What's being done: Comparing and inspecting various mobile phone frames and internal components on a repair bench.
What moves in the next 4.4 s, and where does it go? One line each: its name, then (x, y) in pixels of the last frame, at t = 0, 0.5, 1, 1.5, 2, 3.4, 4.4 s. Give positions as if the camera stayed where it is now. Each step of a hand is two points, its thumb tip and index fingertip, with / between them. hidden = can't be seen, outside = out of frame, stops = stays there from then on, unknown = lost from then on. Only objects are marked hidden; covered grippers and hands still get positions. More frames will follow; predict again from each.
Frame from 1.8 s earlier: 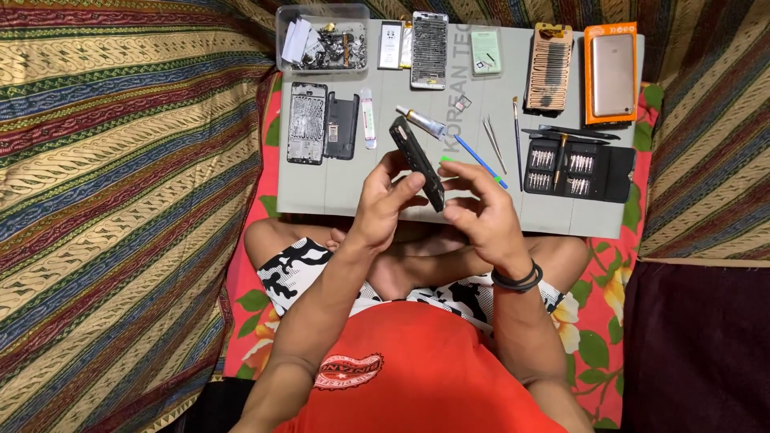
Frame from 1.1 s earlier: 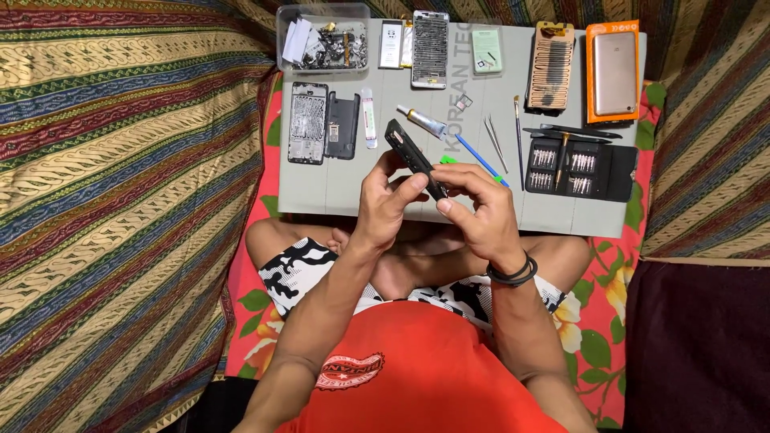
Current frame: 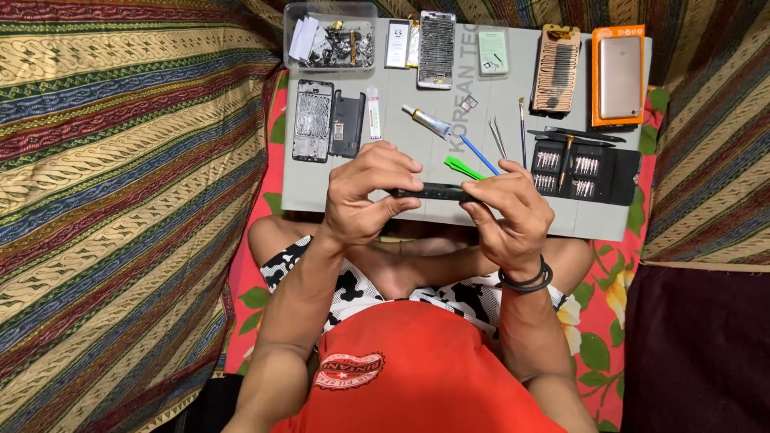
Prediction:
phone screen assembly with metal back plate: (436, 196) (430, 203) (450, 215) (460, 230) (462, 234) (444, 216) (443, 185)
black phone frame with green circuit board: (437, 190) (433, 197) (450, 197) (458, 208) (456, 201) hidden (452, 163)
left hand: (426, 205)/(422, 189) (454, 211)/(447, 179) (446, 214)/(442, 201) (458, 232)/(458, 217) (463, 236)/(466, 227) (426, 179)/(435, 177) (452, 204)/(425, 143)
right hand: (464, 198)/(466, 186) (452, 199)/(453, 188) (467, 218)/(469, 199) (472, 237)/(477, 219) (467, 233)/(471, 218) (474, 180)/(468, 180) (461, 174)/(464, 184)

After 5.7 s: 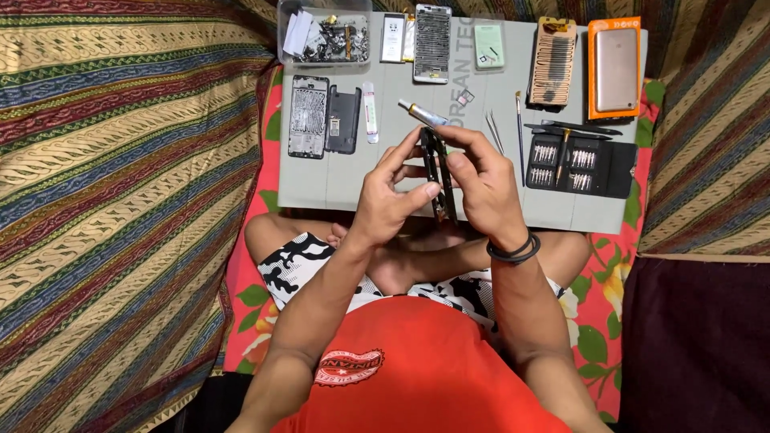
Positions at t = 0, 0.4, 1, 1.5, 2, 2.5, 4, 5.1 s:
phone screen assembly with metal back plate: (432, 177) (428, 170) (423, 163) (426, 161) (426, 159) (425, 152) (414, 178) (415, 184)
black phone frame with green circuit board: (443, 174) (434, 168) (444, 151) (448, 149) (446, 147) (447, 144) (430, 179) (431, 187)
left hand: (435, 186)/(415, 130) (435, 180)/(408, 120) (429, 171)/(404, 112) (442, 164)/(405, 105) (440, 159)/(403, 103) (442, 156)/(401, 100) (429, 224)/(416, 140) (436, 235)/(427, 149)
right hand: (450, 154)/(440, 131) (432, 180)/(433, 132) (459, 171)/(438, 139) (479, 161)/(450, 138) (476, 160)/(448, 137) (470, 153)/(435, 135) (421, 223)/(441, 168) (423, 227)/(444, 164)

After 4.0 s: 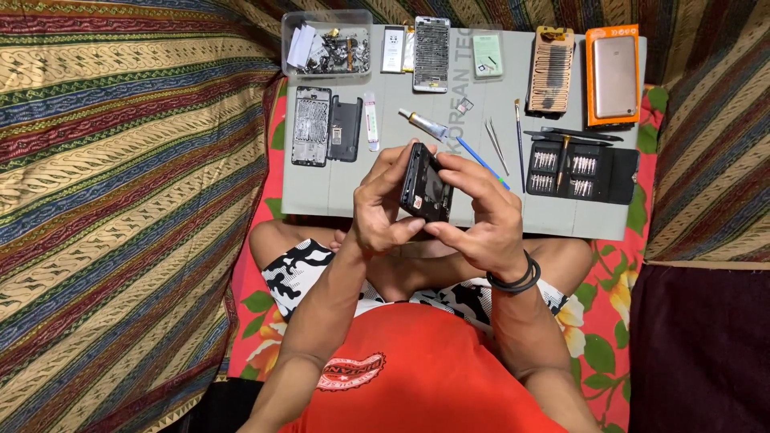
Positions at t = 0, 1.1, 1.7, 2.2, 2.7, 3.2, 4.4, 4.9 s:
phone screen assembly with metal back plate: (414, 183) (415, 189) (414, 193) (416, 194) (414, 205) (416, 209) (421, 210) (421, 213)
black phone frame with green circuit board: (430, 184) (431, 191) (433, 195) (440, 193) (491, 190) (492, 194) (492, 198) (494, 200)
left hand: (429, 228)/(416, 146) (436, 239)/(427, 154) (437, 239)/(426, 155) (435, 239)/(422, 157) (372, 219)/(430, 173) (374, 217)/(433, 186) (382, 207)/(441, 180) (378, 209)/(437, 187)
right hand: (421, 226)/(440, 173) (423, 230)/(443, 169) (424, 228)/(442, 169) (429, 233)/(447, 166) (519, 225)/(474, 167) (541, 208)/(479, 175) (533, 214)/(478, 184) (538, 215)/(479, 187)

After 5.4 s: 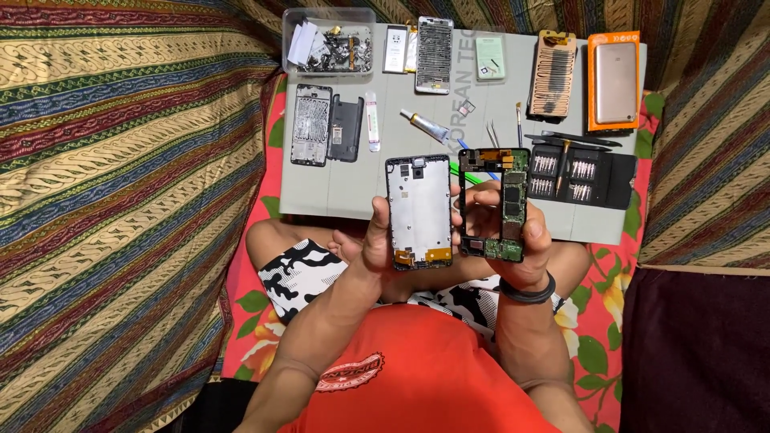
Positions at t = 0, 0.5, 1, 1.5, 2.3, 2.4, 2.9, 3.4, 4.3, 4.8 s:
phone screen assembly with metal back plate: (420, 213) (421, 216) (421, 222) (420, 224) (426, 228) (425, 228) (427, 229) (423, 205) (409, 208) (426, 215)
black phone frame with green circuit board: (493, 204) (493, 202) (491, 203) (490, 206) (485, 204) (484, 204) (484, 204) (473, 179) (412, 163) (412, 163)
curved metal tweezers: (493, 136) (493, 136) (493, 136) (493, 136) (493, 136) (493, 136) (493, 136) (493, 136) (500, 136) (506, 110)
left hand: (369, 199)/(451, 187) (376, 211)/(436, 188) (386, 219)/(434, 175) (373, 222)/(455, 197) (381, 228)/(442, 187) (392, 232)/(429, 180) (386, 225)/(431, 188) (385, 200)/(434, 170) (372, 200)/(416, 173) (389, 209)/(430, 174)
right hand: (536, 220)/(478, 190) (537, 217)/(479, 189) (544, 215)/(483, 191) (542, 214)/(484, 192) (518, 199)/(472, 196) (517, 199)/(474, 196) (510, 200)/(475, 198) (486, 191)/(474, 187) (488, 153)/(492, 142) (508, 124)/(512, 115)

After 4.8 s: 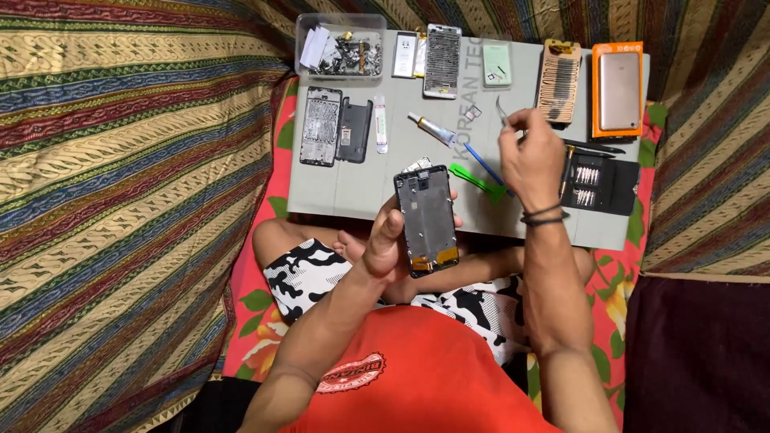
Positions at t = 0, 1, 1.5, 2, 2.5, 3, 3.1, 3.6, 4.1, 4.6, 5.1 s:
phone screen assembly with metal back plate: (427, 220) (441, 222) (443, 220) (441, 217) (446, 220) (441, 219) (440, 219) (439, 218) (440, 220) (441, 216) (411, 147)
curved metal tweezers: (505, 118) (418, 217) (441, 216) (441, 212) (450, 203) (434, 210) (432, 211) (429, 208) (435, 208) (444, 189) (531, 145)
left hand: (392, 215)/(431, 181) (440, 259)/(426, 176) (447, 261)/(429, 183) (450, 253)/(429, 179) (447, 255)/(429, 180) (442, 253)/(425, 178) (442, 253)/(425, 177) (443, 254)/(426, 177) (442, 251)/(426, 178) (436, 234)/(426, 171) (398, 143)/(397, 119)
right hand: (508, 132)/(512, 124) (459, 217)/(448, 202) (463, 218)/(453, 205) (462, 215)/(450, 207) (469, 204)/(456, 206) (457, 217)/(455, 205) (456, 219)/(454, 207) (455, 216)/(450, 205) (455, 216)/(450, 205) (453, 197)/(451, 186) (510, 146)/(504, 151)

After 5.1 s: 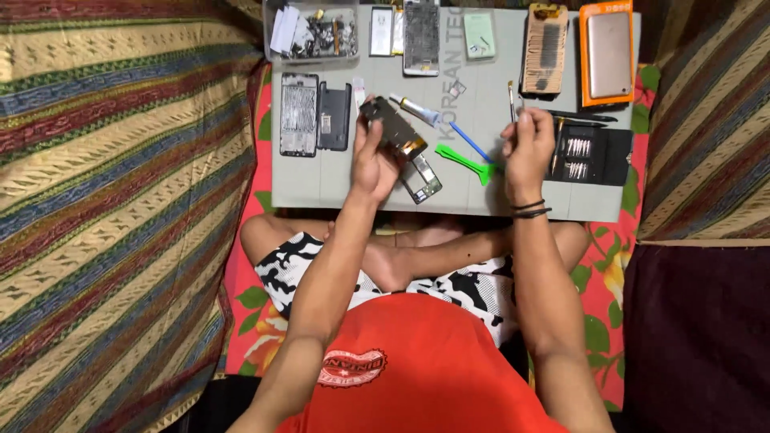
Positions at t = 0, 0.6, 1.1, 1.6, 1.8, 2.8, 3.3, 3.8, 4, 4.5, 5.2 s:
phone screen assembly with metal back plate: (393, 129) (375, 136) (377, 139) (382, 152) (383, 152) (384, 147) (385, 149) (386, 149) (380, 153) (355, 141) (357, 144)
curved metal tweezers: (514, 120) (450, 246) (458, 252) (506, 86) (504, 48) (478, 83) stops
left hand: (379, 125)/(378, 99) (355, 130)/(352, 111) (358, 134)/(357, 111) (360, 134)/(385, 129) (359, 133)/(389, 128) (355, 133)/(381, 120) (354, 137)/(383, 120) (351, 137)/(384, 119) (349, 138)/(382, 120) (321, 133)/(350, 112) (327, 134)/(352, 118)
right hand: (497, 123)/(491, 128) (452, 255)/(452, 244) (461, 256)/(466, 251) (485, 86)/(491, 80) (492, 54)/(496, 50) (470, 82)/(470, 83) stops

